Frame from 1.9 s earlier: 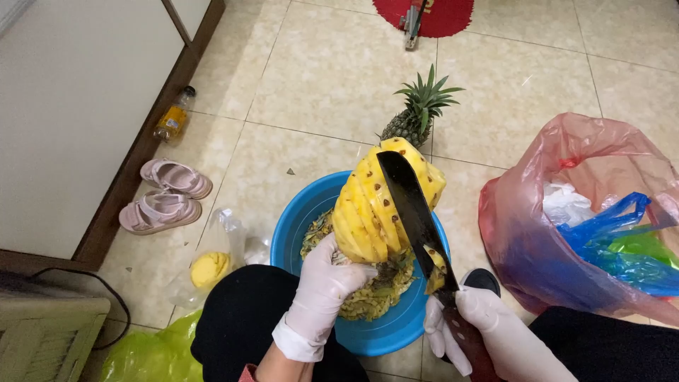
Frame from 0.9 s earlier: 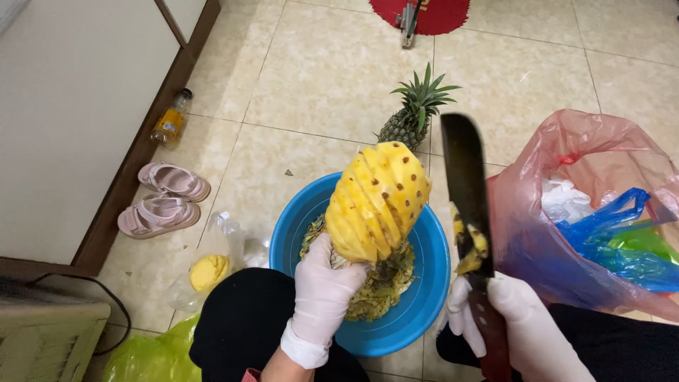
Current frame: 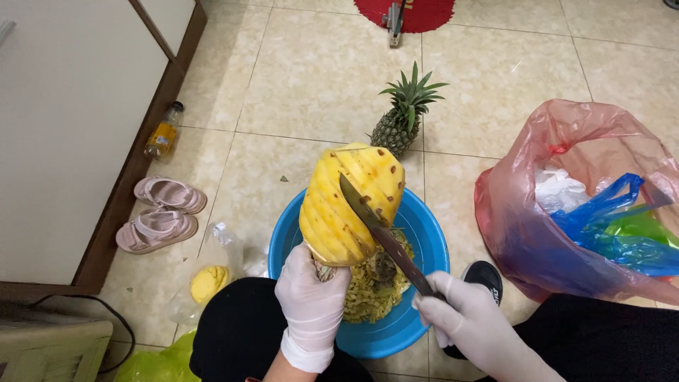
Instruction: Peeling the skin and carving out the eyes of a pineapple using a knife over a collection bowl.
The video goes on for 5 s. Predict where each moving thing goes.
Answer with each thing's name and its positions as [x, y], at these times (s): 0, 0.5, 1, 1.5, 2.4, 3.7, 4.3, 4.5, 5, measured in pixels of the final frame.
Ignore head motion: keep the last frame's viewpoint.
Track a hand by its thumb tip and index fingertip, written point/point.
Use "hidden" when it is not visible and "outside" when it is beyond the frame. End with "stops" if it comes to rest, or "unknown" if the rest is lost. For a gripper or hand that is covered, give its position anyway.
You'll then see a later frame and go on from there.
peeled yellow pineapple: [350, 204] [347, 204] [352, 206] [365, 214] [350, 201] [355, 207] [370, 214] [376, 218] [356, 208]
large knife with dark blade and wooden handle: [410, 271] [431, 273] [424, 273] [421, 250] [415, 282] [429, 271] [422, 269] [423, 267] [433, 266]
left hand: [340, 260]/[320, 245] [343, 264]/[323, 236] [342, 268]/[325, 237] [347, 264]/[328, 240] [348, 269]/[347, 248] [352, 275]/[356, 260] [359, 286]/[359, 268] [366, 292]/[364, 274] [353, 276]/[345, 243]
right hand: [424, 304]/[421, 308] [456, 294]/[427, 327] [454, 292]/[424, 332] [440, 264]/[422, 314] [431, 314]/[430, 311] [463, 288]/[428, 327] [442, 280]/[422, 322] [442, 277]/[423, 323] [449, 289]/[435, 303]

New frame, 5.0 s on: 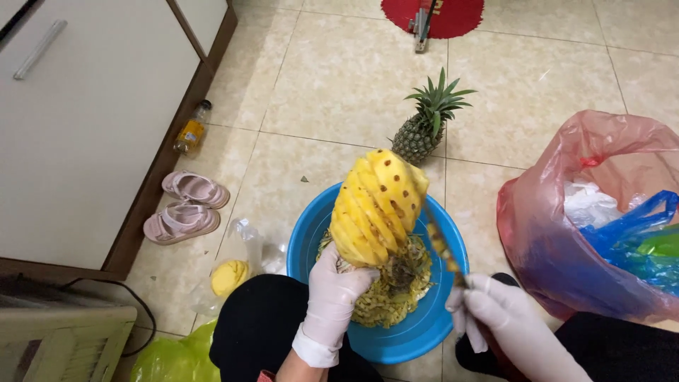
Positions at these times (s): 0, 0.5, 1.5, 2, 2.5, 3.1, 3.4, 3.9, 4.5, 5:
peeled yellow pineapple: [378, 207] [367, 205] [375, 212] [374, 213] [365, 209] [361, 209] [375, 221] [375, 221] [378, 228] [381, 222]
large knife with dark blade and wooden handle: [454, 270] [433, 277] [445, 276] [448, 267] [433, 284] [436, 285] [428, 272] [426, 271] [426, 264] [448, 273]
left hand: [372, 276]/[365, 242] [371, 268]/[354, 241] [375, 278]/[361, 243] [372, 271]/[352, 240] [365, 279]/[364, 257] [362, 282]/[359, 255] [373, 291]/[366, 255] [375, 289]/[364, 255] [376, 291]/[363, 261] [374, 290]/[371, 271]
right hand: [470, 294]/[455, 307] [449, 311]/[452, 319] [467, 284]/[440, 329] [471, 284]/[446, 327] [450, 318]/[448, 316] [453, 317]/[455, 323] [444, 305]/[447, 315] [439, 305]/[443, 315] [440, 298]/[429, 304] [474, 288]/[442, 328]

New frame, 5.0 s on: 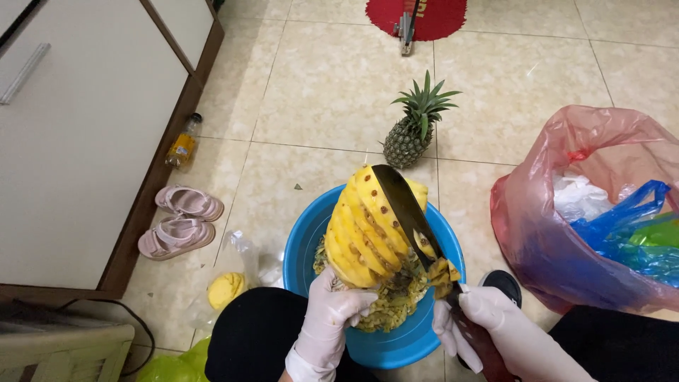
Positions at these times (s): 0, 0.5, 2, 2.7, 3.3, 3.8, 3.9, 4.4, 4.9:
peeled yellow pineapple: [372, 227] [373, 226] [359, 229] [346, 229] [351, 239] [376, 256] [379, 256] [351, 228] [353, 232]
large knife with dark blade and wooden handle: [441, 275] [440, 272] [425, 280] [419, 285] [414, 284] [430, 267] [431, 269] [451, 268] [437, 270]
left hand: [368, 296]/[366, 277] [371, 297]/[365, 275] [354, 281]/[333, 260] [348, 285]/[327, 261] [353, 288]/[330, 265] [357, 291]/[339, 277] [360, 292]/[343, 276] [342, 283]/[324, 260] [350, 287]/[328, 259]
right hand: [466, 289]/[438, 331] [467, 290]/[440, 330] [443, 318]/[443, 322] [440, 321]/[438, 326] [435, 325]/[431, 328] [442, 290]/[430, 307] [443, 297]/[427, 310] [472, 275]/[438, 325] [462, 280]/[433, 323]

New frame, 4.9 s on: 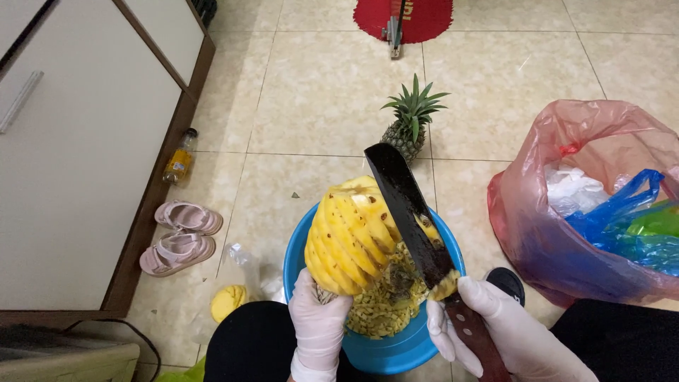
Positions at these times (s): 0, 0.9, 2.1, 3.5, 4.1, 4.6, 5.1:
peeled yellow pineapple: [352, 236] [359, 240] [355, 238] [351, 243] [332, 227] stops
large knife with dark blade and wooden handle: [437, 270] [437, 270] [458, 283] [412, 283] [410, 314] [411, 309] [399, 299]
left hand: [352, 290]/[329, 264] [356, 293]/[334, 268] [340, 284]/[324, 272] [331, 287]/[305, 264] [329, 277]/[300, 265] [330, 277]/[299, 267] [330, 277]/[302, 271]
right hand: [462, 278]/[435, 322] [462, 279]/[435, 324] [496, 308]/[469, 300] [431, 326]/[425, 337] [435, 352]/[434, 345] [434, 347]/[436, 344] [417, 336]/[416, 334]

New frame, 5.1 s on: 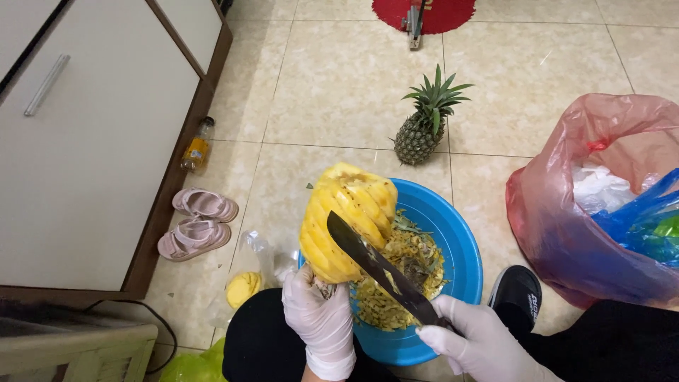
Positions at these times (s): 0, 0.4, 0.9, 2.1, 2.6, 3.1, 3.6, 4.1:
peeled yellow pineapple: [347, 223] [352, 226] [336, 222] [328, 209] [325, 212] [328, 207] [320, 206] [310, 205]
large knife with dark blade and wooden handle: [410, 296] [401, 280] [469, 272] [531, 291] [472, 285] [546, 307] [523, 215] [466, 227]
right hand: [427, 334]/[426, 332] [420, 317]/[427, 329] [479, 281]/[456, 299] [543, 310]/[564, 300] [468, 275]/[478, 297] [549, 293]/[556, 318] [537, 248]/[521, 227] [473, 253]/[475, 219]

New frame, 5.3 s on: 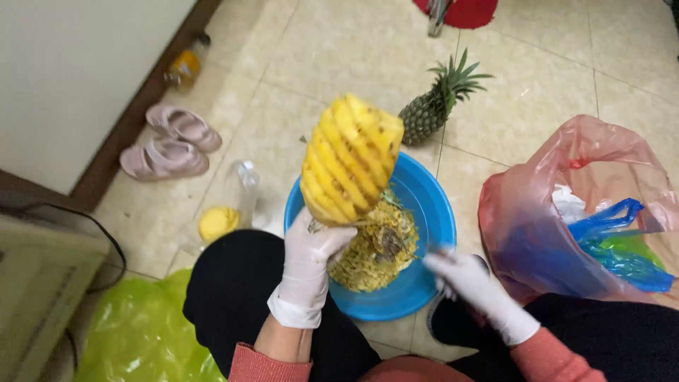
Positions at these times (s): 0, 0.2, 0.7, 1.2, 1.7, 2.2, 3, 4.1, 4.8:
peeled yellow pineapple: [349, 160] [363, 176] [364, 191] [357, 195] [357, 208] [373, 221] [370, 216] [384, 228] [372, 226]
large knife with dark blade and wooden handle: [446, 271] [449, 232] [416, 260] [416, 264] [416, 270] [416, 262] [450, 261] [453, 262] [478, 248]
left hand: [362, 229]/[337, 216] [356, 244]/[365, 232] [369, 256]/[381, 240] [365, 259]/[369, 241] [364, 272]/[361, 251] [379, 280]/[370, 250] [371, 280]/[369, 257] [394, 282]/[378, 245] [367, 282]/[355, 243]
right hand: [427, 259]/[430, 271] [452, 240]/[428, 247] [432, 298]/[430, 285] [430, 298]/[431, 287] [438, 311]/[434, 305] [435, 306]/[430, 303] [482, 283]/[446, 318] [478, 285]/[444, 318] [512, 266]/[462, 311]

